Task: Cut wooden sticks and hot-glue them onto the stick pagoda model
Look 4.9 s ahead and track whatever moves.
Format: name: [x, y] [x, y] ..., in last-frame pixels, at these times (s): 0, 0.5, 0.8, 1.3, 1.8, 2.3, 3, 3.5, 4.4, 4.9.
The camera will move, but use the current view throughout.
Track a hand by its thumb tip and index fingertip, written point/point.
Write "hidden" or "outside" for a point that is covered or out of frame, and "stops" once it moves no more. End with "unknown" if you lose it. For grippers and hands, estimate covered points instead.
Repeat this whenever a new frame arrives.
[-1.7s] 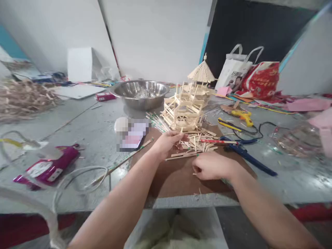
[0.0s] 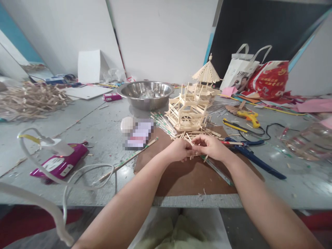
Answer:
short wooden stick: [192, 145] [192, 138] [197, 130] [208, 102] [201, 106] stops
left hand: [195, 153]/[190, 157] [194, 143]/[189, 148] [199, 141]/[197, 145] [196, 114]/[198, 113] [195, 122]/[194, 108] stops
right hand: [194, 147]/[191, 145] [195, 137]/[190, 136] [198, 131]/[195, 133] [217, 100]/[214, 103] [207, 108]/[204, 108] [206, 109]/[205, 109] [205, 112]/[204, 111] [204, 112]/[202, 111] stops

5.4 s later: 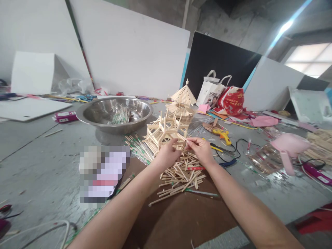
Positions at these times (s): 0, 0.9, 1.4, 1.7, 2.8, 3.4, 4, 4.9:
left hand: [180, 151]/[178, 139] [182, 142]/[177, 143] [176, 144]/[175, 136] [176, 148]/[179, 135] [175, 147]/[178, 138] [184, 154]/[186, 153] [217, 213]/[222, 200] [196, 157]/[193, 162]
right hand: [188, 142]/[186, 140] [188, 152]/[185, 146] [188, 139]/[185, 139] [187, 140]/[185, 141] [192, 143]/[189, 143] [186, 164]/[185, 166] [213, 132]/[207, 137] [202, 163]/[199, 165]

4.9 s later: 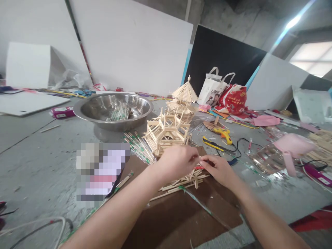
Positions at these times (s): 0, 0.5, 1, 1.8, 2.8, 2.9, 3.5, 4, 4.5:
left hand: [197, 157]/[194, 162] [164, 136]/[162, 131] [153, 127]/[154, 124] [160, 129]/[161, 131] [170, 140]/[173, 139] [170, 141]/[172, 140] [171, 140]/[172, 141] [173, 141]/[173, 144] [172, 141]/[174, 141]
right hand: [203, 163]/[199, 164] [190, 129]/[190, 122] [186, 135]/[184, 134] [189, 133]/[186, 132] [198, 156]/[197, 157] [195, 156]/[194, 157] [185, 159]/[184, 158] [186, 161]/[185, 158] [185, 169]/[185, 170]

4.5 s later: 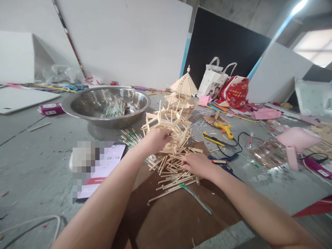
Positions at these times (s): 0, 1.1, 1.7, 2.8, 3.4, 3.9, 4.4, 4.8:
short wooden stick: hidden hidden hidden hidden hidden [185, 138] [176, 132] [175, 130]
left hand: [171, 138]/[173, 138] [172, 138]/[174, 138] [172, 137]/[174, 139] [172, 138]/[174, 138] [172, 137]/[173, 135] [185, 139]/[184, 138] [170, 133]/[169, 134] [165, 144]/[174, 132]
right hand: [185, 166]/[185, 167] [190, 156]/[189, 158] [177, 133]/[175, 131] [187, 162]/[183, 164] [187, 164]/[186, 165] [184, 146]/[184, 147] [182, 136]/[183, 138] [177, 133]/[175, 131]

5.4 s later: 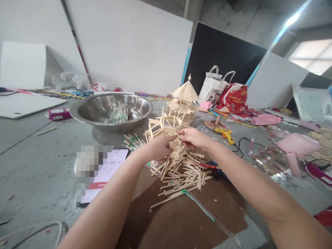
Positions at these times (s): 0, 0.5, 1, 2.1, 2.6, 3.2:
short wooden stick: [177, 137] [177, 136] [175, 137] [176, 137] [186, 141] [174, 141]
left hand: [169, 150]/[178, 136] [169, 153]/[175, 140] [173, 143]/[177, 138] [175, 139]/[173, 147] [185, 141]/[180, 148] [175, 142]/[171, 145]
right hand: [178, 138]/[177, 139] [177, 140]/[175, 138] [176, 140]/[175, 137] [175, 139]/[177, 131] [182, 150]/[181, 131] [240, 167]/[224, 158]

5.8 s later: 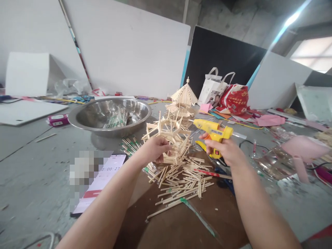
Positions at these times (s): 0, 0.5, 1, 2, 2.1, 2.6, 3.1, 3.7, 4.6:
yellow hot glue gun: [213, 131] [198, 144] [195, 144] [196, 144] [196, 144] [200, 145] [202, 146] [206, 148] [219, 138]
right hand: [207, 142]/[204, 139] [193, 152]/[193, 154] [190, 150]/[188, 150] [190, 150]/[189, 151] [191, 151]/[190, 151] [194, 152]/[193, 152] [199, 155]/[197, 155] [201, 157]/[199, 155] [213, 146]/[216, 152]

